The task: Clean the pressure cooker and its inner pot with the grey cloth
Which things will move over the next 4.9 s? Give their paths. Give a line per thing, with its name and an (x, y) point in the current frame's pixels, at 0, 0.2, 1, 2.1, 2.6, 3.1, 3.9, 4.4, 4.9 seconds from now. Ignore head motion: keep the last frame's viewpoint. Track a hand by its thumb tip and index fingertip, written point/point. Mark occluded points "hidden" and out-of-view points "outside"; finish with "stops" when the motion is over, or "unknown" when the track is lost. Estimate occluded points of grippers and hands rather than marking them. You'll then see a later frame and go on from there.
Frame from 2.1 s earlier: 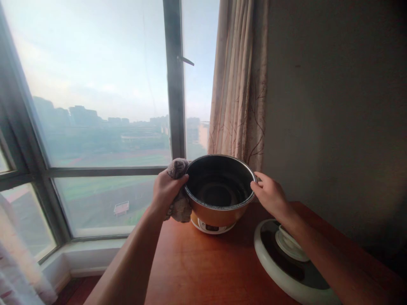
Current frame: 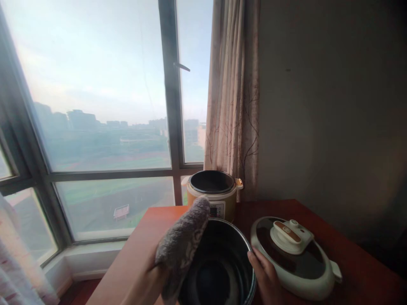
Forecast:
dark metal inner pot: (216, 267) (213, 261) (213, 257) (214, 259) (214, 259) (214, 259) (212, 270) (214, 269) (215, 268)
grey cloth: hidden (223, 272) (226, 285) (221, 287) (220, 273) (218, 296) (227, 304) stops
right hand: (248, 248)/(242, 246) (249, 248)/(244, 246) (250, 248)/(243, 246) (251, 286)/(247, 243) (250, 269)/(237, 264) outside/(218, 302) outside (218, 302)/outside (217, 296)/outside

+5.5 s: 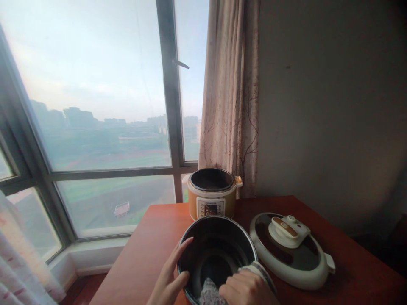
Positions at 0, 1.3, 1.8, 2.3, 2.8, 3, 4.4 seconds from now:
grey cloth: (226, 288) (225, 288) (220, 288) (226, 284) (222, 294) stops
left hand: (189, 270)/(191, 241) (191, 267)/(182, 247) (183, 261)/(189, 228) (184, 262)/(178, 244) (188, 281)/(186, 259) (186, 273)/(188, 251) (187, 278)/(194, 258)
right hand: (222, 288)/(229, 300) (226, 284)/(226, 299) (219, 287)/(224, 298) (228, 284)/(230, 296) (218, 288)/(224, 303) (215, 298)/outside (223, 294)/(225, 300)

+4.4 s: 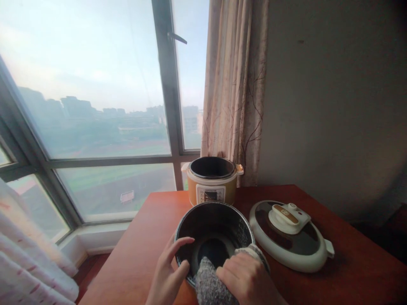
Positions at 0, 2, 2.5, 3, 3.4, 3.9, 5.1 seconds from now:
grey cloth: (221, 280) (226, 283) (228, 278) (219, 281) (224, 277) (225, 276) (230, 277)
left hand: (185, 262)/(192, 243) (182, 252)/(181, 249) (182, 268)/(185, 267) unknown
right hand: (221, 278)/(223, 283) (225, 288)/(231, 293) (229, 279)/(231, 288) (227, 280)/(220, 289) (221, 293)/(225, 276) (222, 282)/(226, 276) (230, 300)/(232, 279)

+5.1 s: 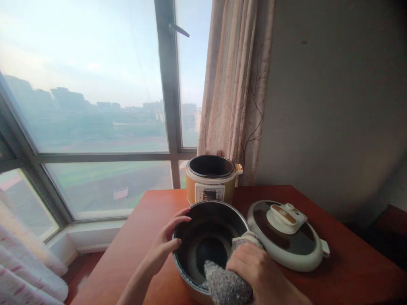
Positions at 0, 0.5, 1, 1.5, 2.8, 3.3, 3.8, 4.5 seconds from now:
grey cloth: (229, 277) (227, 277) (221, 277) (223, 277) (221, 277) (221, 275) (217, 277) (214, 278)
left hand: (183, 239)/(191, 222) (193, 286)/(204, 282) (181, 264)/(186, 276) (172, 239)/(181, 243) (176, 238)/(181, 243) (184, 281)/(198, 278) (186, 279)/(193, 284) (175, 233)/(176, 240)
right hand: (230, 300)/(231, 280) (221, 302)/(229, 281) outside/(226, 280) (221, 287)/(228, 279) (221, 282)/(229, 279) (220, 277)/(226, 278) (218, 287)/(225, 284) (219, 291)/(224, 286)

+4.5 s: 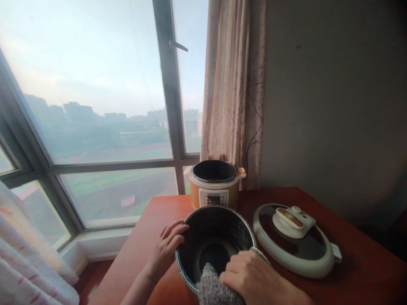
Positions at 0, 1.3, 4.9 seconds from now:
grey cloth: (221, 284) (232, 272) (219, 277)
left hand: (182, 238)/(183, 246) (218, 301)/(225, 271) (197, 279)/(198, 284)
right hand: (227, 298)/(231, 292) (254, 254)/(257, 260) (253, 236)/(249, 226)

